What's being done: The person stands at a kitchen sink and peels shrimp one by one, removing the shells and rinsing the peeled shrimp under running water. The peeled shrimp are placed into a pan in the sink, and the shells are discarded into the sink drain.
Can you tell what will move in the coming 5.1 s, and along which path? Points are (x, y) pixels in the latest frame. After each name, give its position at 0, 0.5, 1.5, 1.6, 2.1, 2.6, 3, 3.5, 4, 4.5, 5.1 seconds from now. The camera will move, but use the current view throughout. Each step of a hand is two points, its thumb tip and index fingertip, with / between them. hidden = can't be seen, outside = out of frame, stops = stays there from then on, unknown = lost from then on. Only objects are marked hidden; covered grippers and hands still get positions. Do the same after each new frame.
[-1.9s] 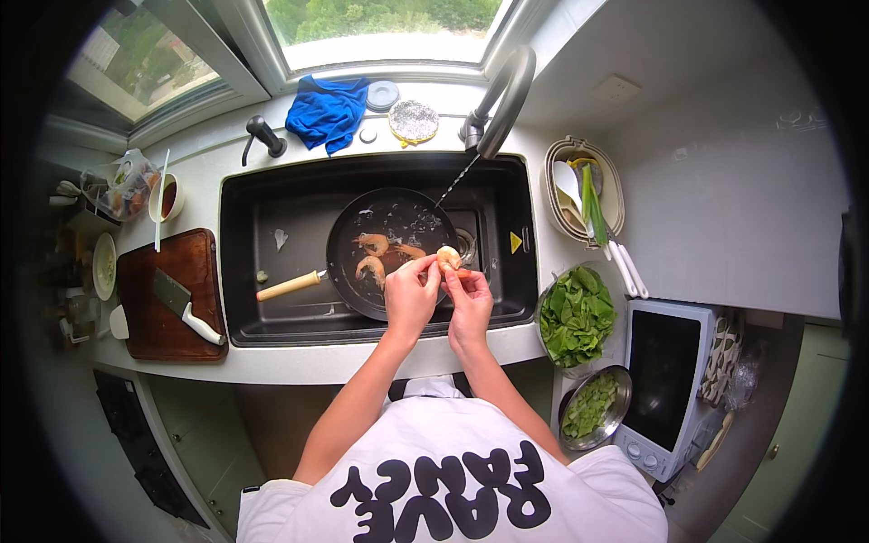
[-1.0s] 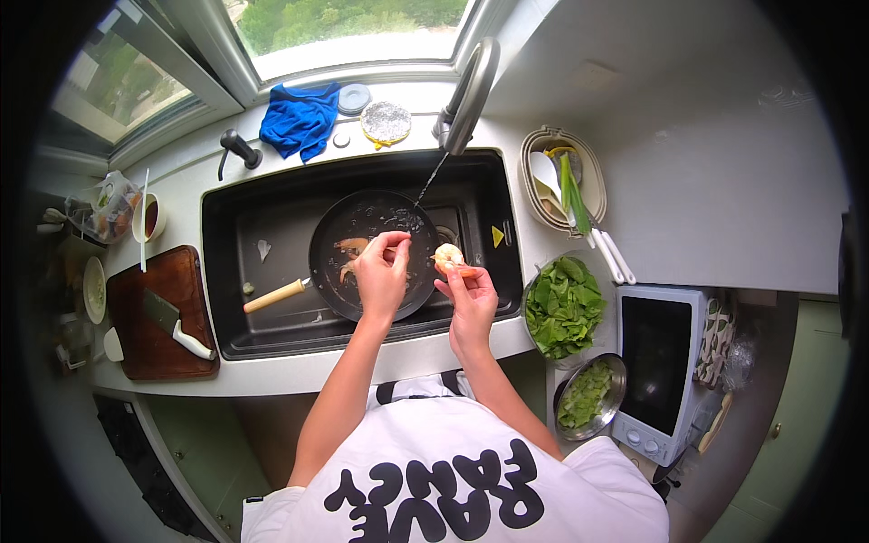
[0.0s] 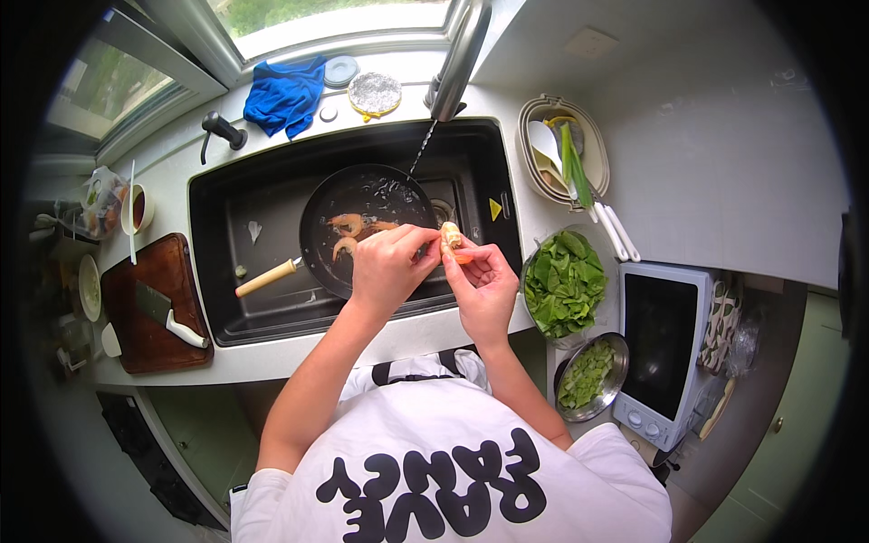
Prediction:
pink shrimp: (452, 239) (448, 241) (427, 247) (426, 245) (475, 237) (481, 231) (464, 234) (459, 234) (476, 224) (465, 236) (453, 239)
left hand: (437, 244)/(432, 238) (424, 232)/(425, 231) (408, 244)/(414, 235) (405, 235)/(408, 226) (469, 249)/(472, 238) (474, 230)/(477, 207) (451, 246)/(451, 237) (448, 253)/(448, 242) (449, 236)/(454, 223) (460, 232)/(456, 225) (452, 237)/(441, 234)
right hand: (448, 258)/(455, 255) (456, 254)/(463, 246) (440, 242)/(431, 236) (441, 241)/(434, 234) (490, 237)/(485, 229) (482, 243)/(489, 231) (466, 243)/(471, 232) (463, 238)/(468, 235) (476, 234)/(486, 231) (460, 249)/(471, 237) (446, 256)/(455, 224)

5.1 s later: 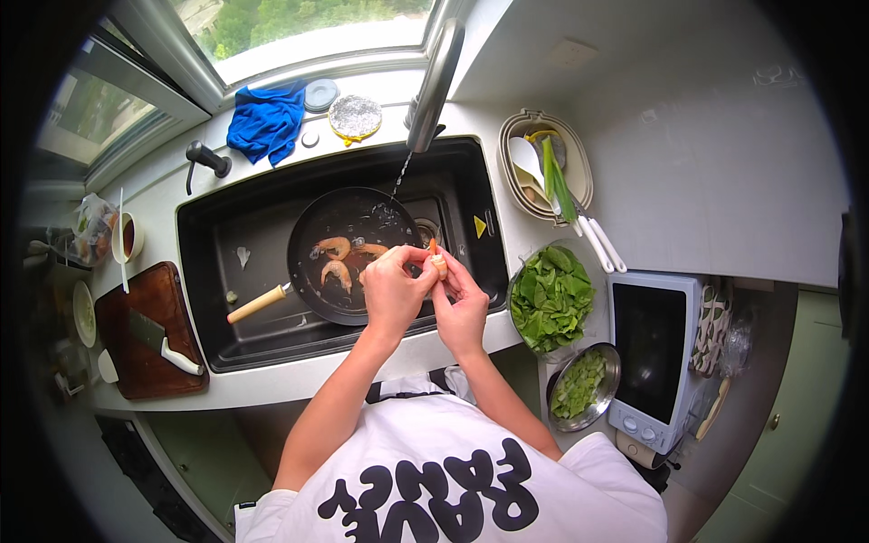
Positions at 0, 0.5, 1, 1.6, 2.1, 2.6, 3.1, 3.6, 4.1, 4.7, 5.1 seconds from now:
pink shrimp: (437, 262) (438, 263) (449, 259) (457, 262) (448, 267) (452, 269) (448, 273) (446, 267) (437, 273) (462, 267) (458, 275)
left hand: (436, 260)/(425, 258) (426, 267)/(420, 265) (434, 264)/(431, 256) (443, 278)/(442, 270) (436, 269)/(427, 267) (440, 274)/(441, 264) (437, 270)/(433, 265) (432, 260)/(432, 256) (420, 268)/(417, 263) (442, 278)/(442, 265) (444, 278)/(442, 267)
right hand: (431, 279)/(439, 247) (437, 274)/(438, 254) (449, 270)/(449, 255) (454, 276)/(456, 254) (446, 281)/(444, 260) (446, 284)/(448, 259) (444, 292)/(445, 262) (442, 279)/(440, 262) (448, 279)/(437, 272) (455, 276)/(455, 263) (450, 282)/(451, 267)

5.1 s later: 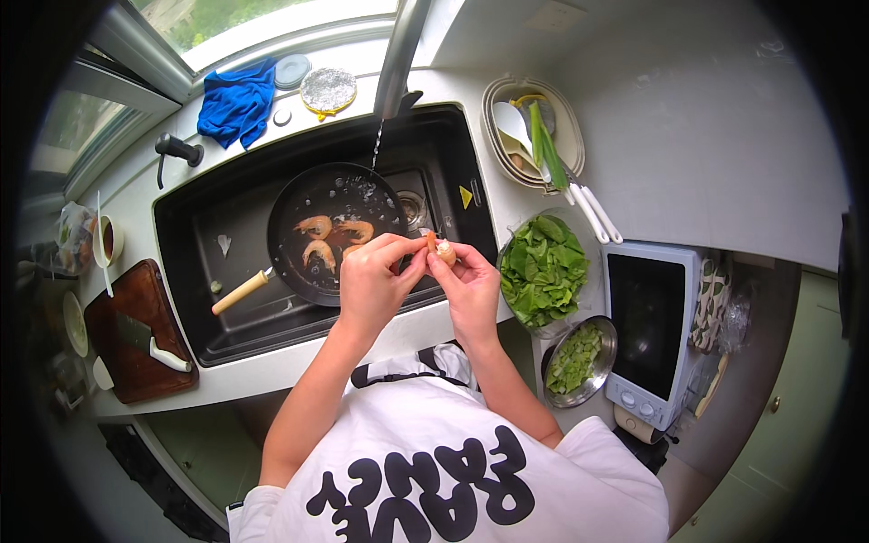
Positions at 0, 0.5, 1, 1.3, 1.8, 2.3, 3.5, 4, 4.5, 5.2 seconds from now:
pink shrimp: (441, 250) (435, 253) (435, 250) (436, 250) (428, 253) (423, 248) (396, 254) (388, 271) stops
left hand: (426, 254)/(423, 242) (418, 253)/(418, 241) (417, 252)/(413, 248) (419, 255)/(415, 250) (413, 257)/(405, 256) (401, 256)/(397, 255) (386, 259)/(374, 242) (367, 267)/(389, 232) (369, 261)/(370, 252) (376, 262)/(377, 248)
right hand: (432, 258)/(434, 242) (427, 264)/(428, 247) (428, 261)/(428, 242) (428, 260)/(431, 241) (422, 266)/(420, 248) (430, 261)/(419, 246) (407, 247)/(393, 248) (388, 253)/(384, 259) stops

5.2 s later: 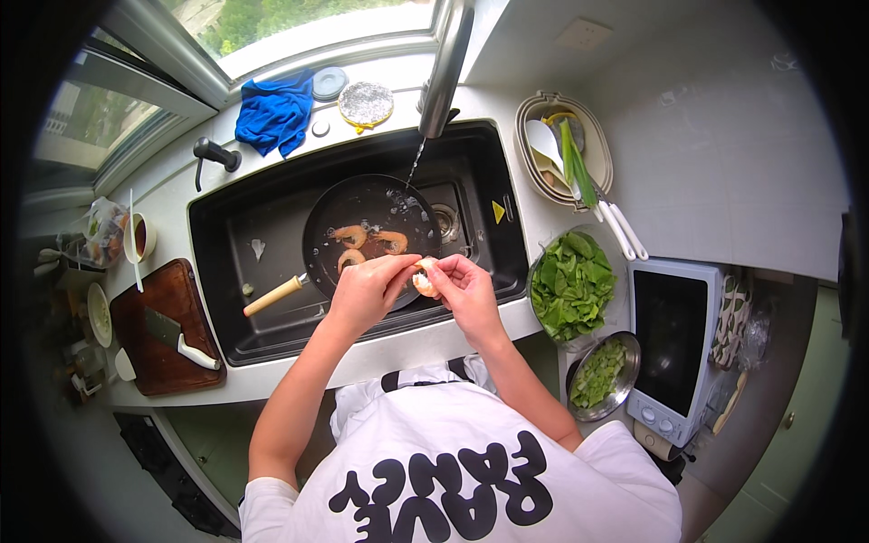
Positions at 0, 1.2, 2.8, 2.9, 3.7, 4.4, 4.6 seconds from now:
pink shrimp: (424, 278) (468, 251) (411, 190) (413, 193) (369, 255) (155, 359) (165, 358)
left hand: (413, 272)/(415, 259) (460, 258)/(472, 238) (424, 190)/(428, 175) (423, 194)/(426, 182) (368, 256)/(363, 251) (154, 361)/(155, 363) (158, 363)/(155, 367)
right hand: (430, 267)/(427, 272) (476, 257)/(475, 246) (438, 122)/(437, 114) (439, 122)/(438, 115) (424, 237)/(425, 232) (412, 237)/(417, 221) (414, 236)/(418, 223)

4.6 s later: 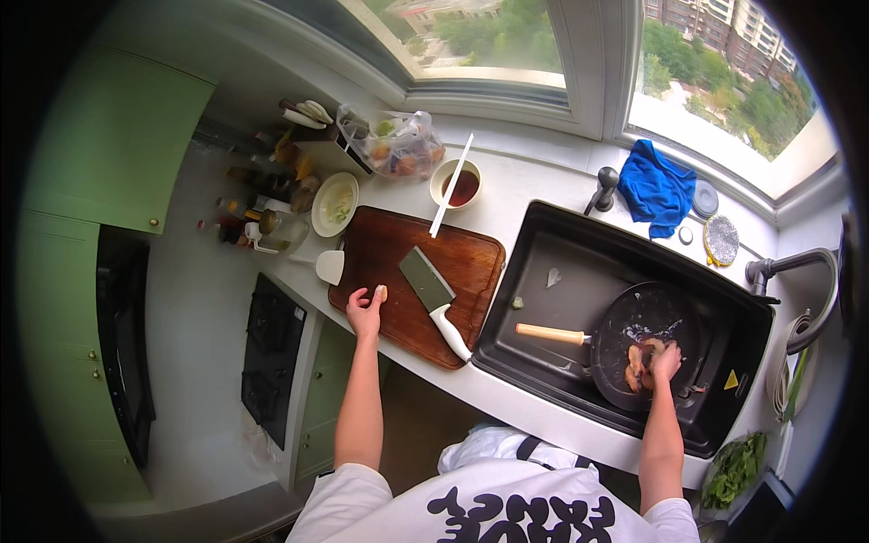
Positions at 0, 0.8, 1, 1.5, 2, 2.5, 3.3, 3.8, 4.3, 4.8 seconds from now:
pink shrimp: (654, 346) (670, 382) (682, 378) (698, 398) (706, 381) (704, 389) (703, 409) (698, 403) (700, 393) (710, 385)
left hand: (371, 292)/(362, 291) (666, 391)/(679, 378) (680, 386)/(684, 373) (699, 391)/(698, 384) (706, 390)/(706, 383) (700, 376)/(705, 371) (696, 403)/(696, 398) (700, 397)/(700, 392) (704, 388)/(705, 383) (696, 396)/(692, 392)
right hand: (658, 352)/(668, 344) (678, 374)/(672, 373) (686, 387)/(685, 378) (697, 396)/(699, 390) (708, 392)/(707, 390) (714, 395)/(706, 388) (710, 394)/(704, 398) (710, 389)/(701, 394) (710, 391)/(701, 388) (719, 388)/(715, 388)

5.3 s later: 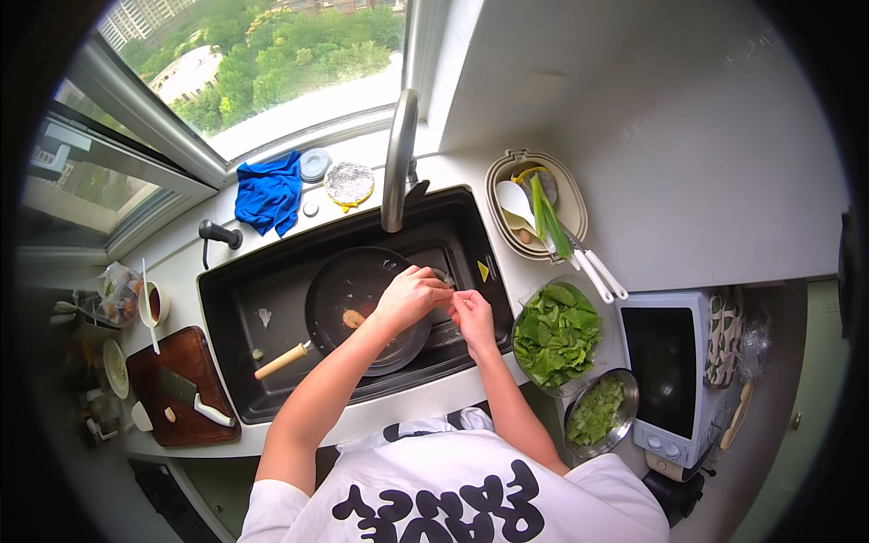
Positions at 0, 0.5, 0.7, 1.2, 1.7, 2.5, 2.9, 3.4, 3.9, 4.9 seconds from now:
pink shrimp: (451, 301) (447, 313) (443, 312) (437, 314) (448, 301) (441, 288) (437, 294) (447, 290) (458, 285) (465, 295)
left hand: (444, 302)/(447, 294) (439, 319)/(435, 316) (442, 312)/(435, 308) (430, 307)/(432, 300) (440, 309)/(438, 310) (440, 291)/(442, 292) (435, 297)/(431, 295) (428, 299)/(428, 299) (444, 294)/(449, 295) (433, 299)/(426, 295)
right hand: (454, 293)/(452, 296) (448, 303)/(447, 315) (450, 303)/(448, 313) (446, 301)/(443, 311) (465, 295)/(459, 296) (448, 299)/(442, 303) (442, 305)/(438, 304) (448, 302)/(441, 307) (456, 299)/(453, 303) (475, 294)/(462, 286)

